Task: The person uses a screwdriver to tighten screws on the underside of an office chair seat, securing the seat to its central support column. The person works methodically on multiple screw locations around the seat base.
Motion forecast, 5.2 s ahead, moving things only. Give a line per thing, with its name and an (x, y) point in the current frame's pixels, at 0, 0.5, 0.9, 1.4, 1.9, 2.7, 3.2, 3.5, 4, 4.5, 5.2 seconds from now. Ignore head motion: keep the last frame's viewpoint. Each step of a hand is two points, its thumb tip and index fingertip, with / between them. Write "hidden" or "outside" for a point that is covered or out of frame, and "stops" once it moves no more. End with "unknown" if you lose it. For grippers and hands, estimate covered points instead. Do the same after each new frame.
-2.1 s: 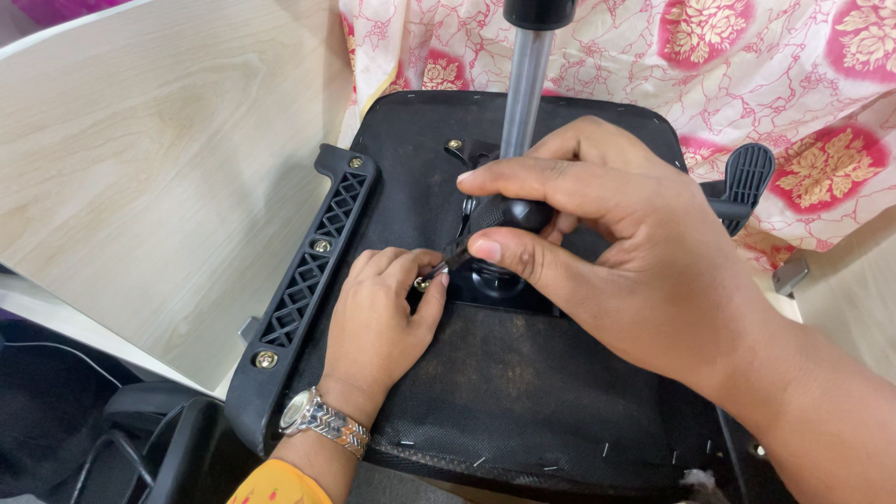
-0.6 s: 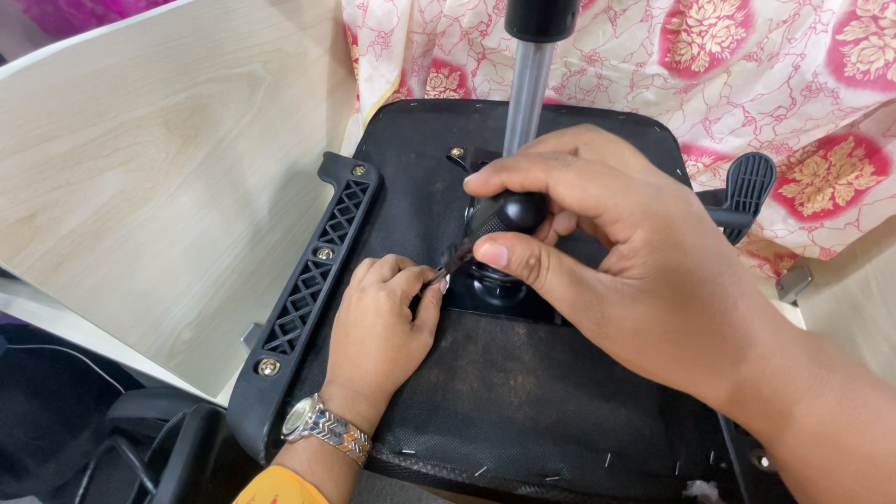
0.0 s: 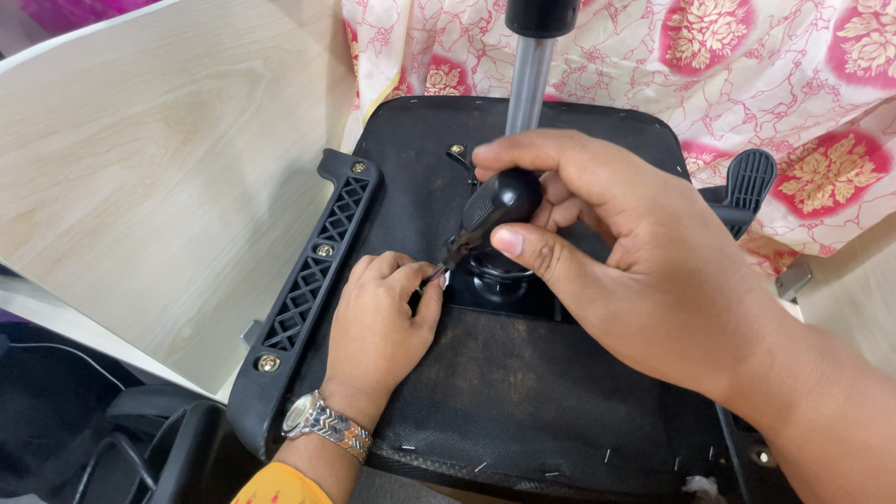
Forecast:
black-handled screwdriver: (479, 224) (477, 229) (482, 228) (484, 233) (498, 228) (504, 224) (494, 226) (487, 227) (492, 221) (486, 228) (502, 223)
right hand: (506, 246)/(487, 168) (507, 245)/(472, 185) (507, 248)/(484, 181) (492, 253)/(487, 207) (512, 236)/(502, 159) (524, 223)/(537, 145) (525, 247)/(504, 180) (500, 249)/(488, 188) (514, 232)/(502, 163) (523, 247)/(480, 168) (532, 230)/(513, 153)

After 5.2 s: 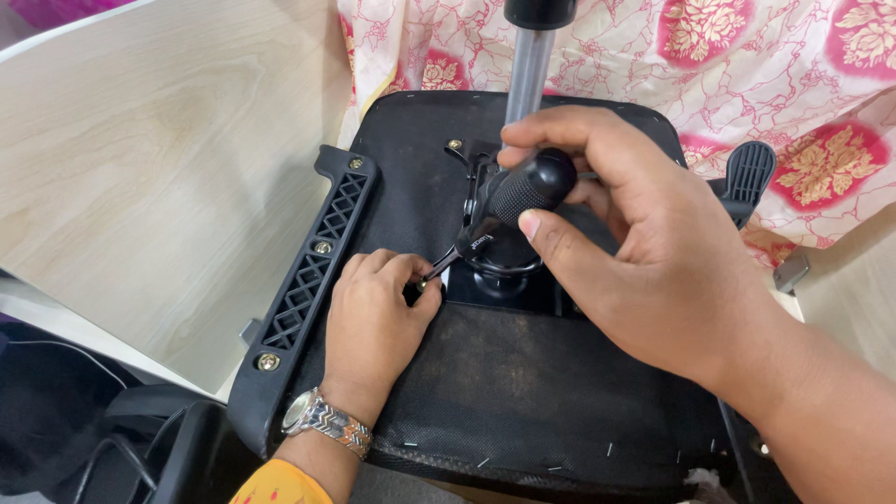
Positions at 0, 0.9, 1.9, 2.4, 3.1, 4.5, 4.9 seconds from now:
black-handled screwdriver: (498, 217) (478, 212) (481, 202) (480, 206) (483, 202) (476, 215) (479, 208)
right hand: (529, 224)/(509, 147) (495, 216)/(490, 145) (515, 204)/(493, 137) (513, 213)/(480, 150) (521, 201)/(496, 125) (490, 224)/(481, 172) (502, 218)/(491, 144)

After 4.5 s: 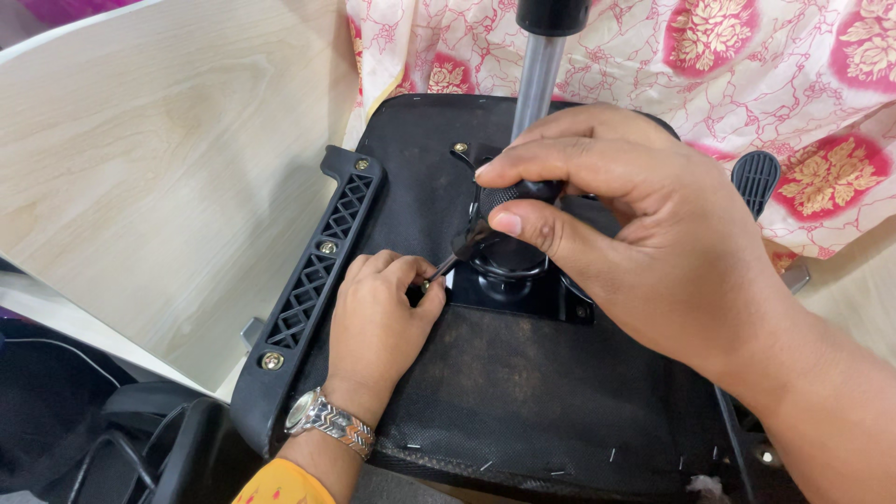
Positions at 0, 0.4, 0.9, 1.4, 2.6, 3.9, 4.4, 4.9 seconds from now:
black-handled screwdriver: (489, 217) (491, 210) (492, 208) (488, 201) (470, 199) (475, 202) (486, 203) (482, 210)
right hand: (503, 225)/(495, 174) (515, 220)/(504, 145) (530, 208)/(505, 137) (527, 196)/(502, 125) (491, 197)/(477, 137) (499, 197)/(475, 124) (525, 195)/(484, 138) (500, 208)/(488, 155)

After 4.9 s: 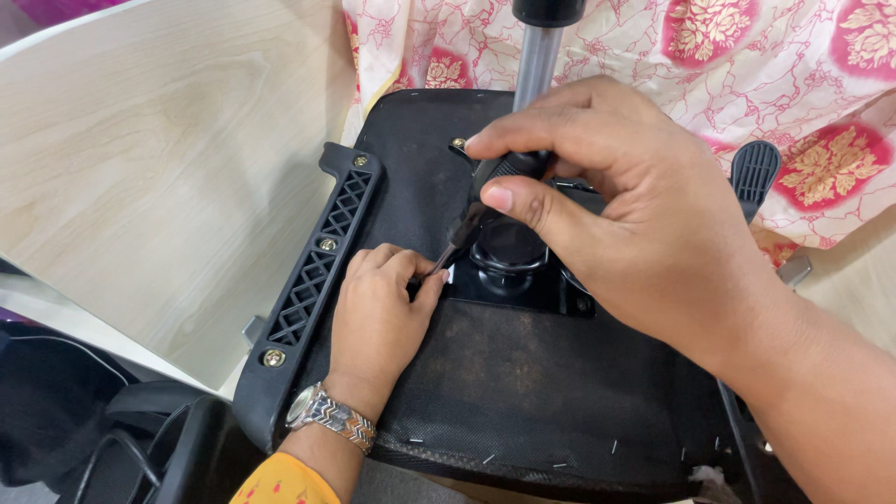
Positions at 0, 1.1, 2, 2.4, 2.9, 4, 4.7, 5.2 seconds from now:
black-handled screwdriver: (479, 204) (478, 195) (481, 195) (494, 196) (475, 196) (486, 214) (434, 214) (436, 218)
left hand: (442, 276)/(429, 275) (439, 277)/(428, 274) (441, 273)/(430, 273) (448, 278)/(424, 278) (448, 274)/(424, 275) (447, 290)/(429, 272) (429, 285)/(425, 268) (413, 275)/(431, 261)
right hand: (497, 202)/(484, 149) (513, 191)/(487, 109) (492, 178)/(487, 114) (521, 182)/(504, 117) (508, 199)/(480, 141) (537, 210)/(507, 157) (470, 213)/(430, 159) (466, 229)/(448, 149)

